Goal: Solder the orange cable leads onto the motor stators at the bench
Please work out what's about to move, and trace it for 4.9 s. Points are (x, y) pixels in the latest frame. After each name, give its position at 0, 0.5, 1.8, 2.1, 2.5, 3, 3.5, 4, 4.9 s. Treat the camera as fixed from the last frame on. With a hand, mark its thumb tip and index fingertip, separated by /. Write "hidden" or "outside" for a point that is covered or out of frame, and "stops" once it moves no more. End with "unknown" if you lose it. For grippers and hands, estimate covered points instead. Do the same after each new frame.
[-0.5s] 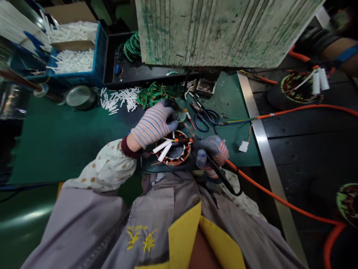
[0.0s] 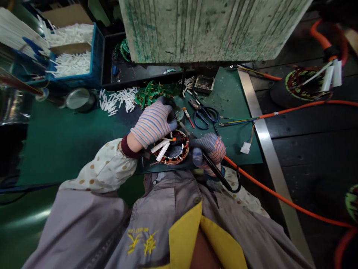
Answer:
black corded soldering iron: (202, 153) (206, 151) (197, 150) (190, 149) (183, 145) (189, 140) (204, 152) (202, 152) (191, 129)
right hand: (187, 150)/(185, 145) (195, 147)/(189, 142) (190, 148)/(184, 144) (174, 145)/(176, 141) (172, 142)/(171, 138) (183, 134)/(180, 128) (197, 148)/(189, 145) (192, 148)/(186, 144) (185, 120)/(179, 112)

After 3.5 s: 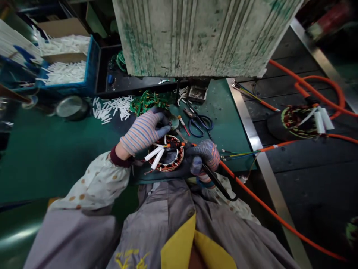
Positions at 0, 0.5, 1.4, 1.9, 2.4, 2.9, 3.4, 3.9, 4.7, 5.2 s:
black corded soldering iron: (200, 161) (199, 160) (190, 136) (190, 136) (190, 135) (189, 135) (200, 155) (203, 150) (197, 151) (202, 151)
right hand: (193, 157)/(185, 153) (188, 157)/(182, 153) (181, 129)/(175, 121) unknown

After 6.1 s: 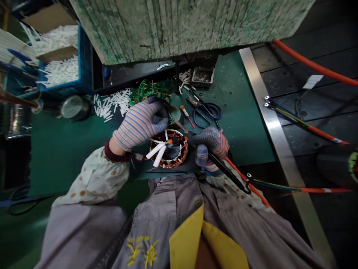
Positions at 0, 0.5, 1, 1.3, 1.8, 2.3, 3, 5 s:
copper-wound stator with orange cable and white sleeves: (171, 149) (171, 149) (171, 149) (171, 149) (171, 149) (171, 149) (171, 149) (337, 119)
black corded soldering iron: (206, 151) (206, 151) (238, 105) (225, 91) (208, 74) stops
blue-handled scissors: (204, 111) (204, 111) (204, 111) (204, 111) (200, 116) (183, 133) (184, 125) (202, 124)
small curved green circuit board: hidden hidden (164, 106) (164, 106) (159, 115) (159, 110) (165, 119) hidden
left hand: (166, 119)/(164, 120) (165, 118)/(165, 119) (165, 117)/(164, 118) (165, 116)/(163, 117) (161, 126)/(156, 125) (159, 124)/(157, 125) (159, 122)/(157, 123) unknown
right hand: (193, 145)/(187, 142) (196, 143)/(188, 141) (233, 101)/(225, 90) unknown

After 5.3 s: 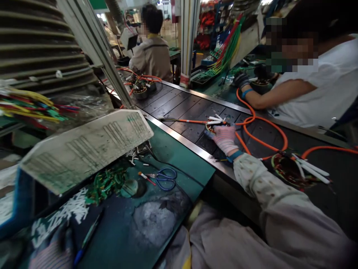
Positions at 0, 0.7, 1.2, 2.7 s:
left hand: (78, 243)/(77, 216) (81, 230)/(82, 223) (78, 232)/(77, 229) (125, 190)/(135, 182)
right hand: (209, 132)/(215, 136) (167, 141)/(166, 137) (170, 141)/(170, 137) (170, 140)/(170, 137)

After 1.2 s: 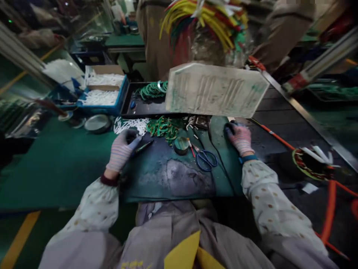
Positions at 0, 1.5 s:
left hand: (141, 136)/(138, 134) (174, 136)/(181, 137)

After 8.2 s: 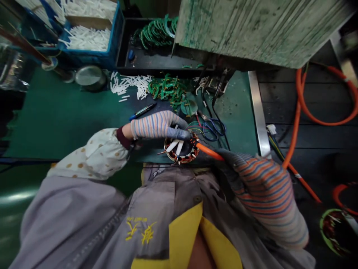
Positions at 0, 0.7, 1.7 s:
left hand: (194, 137)/(185, 141) (185, 107)/(186, 110) (187, 106)/(185, 108)
right hand: (224, 169)/(213, 154) (187, 121)/(183, 126) (186, 119)/(186, 127)

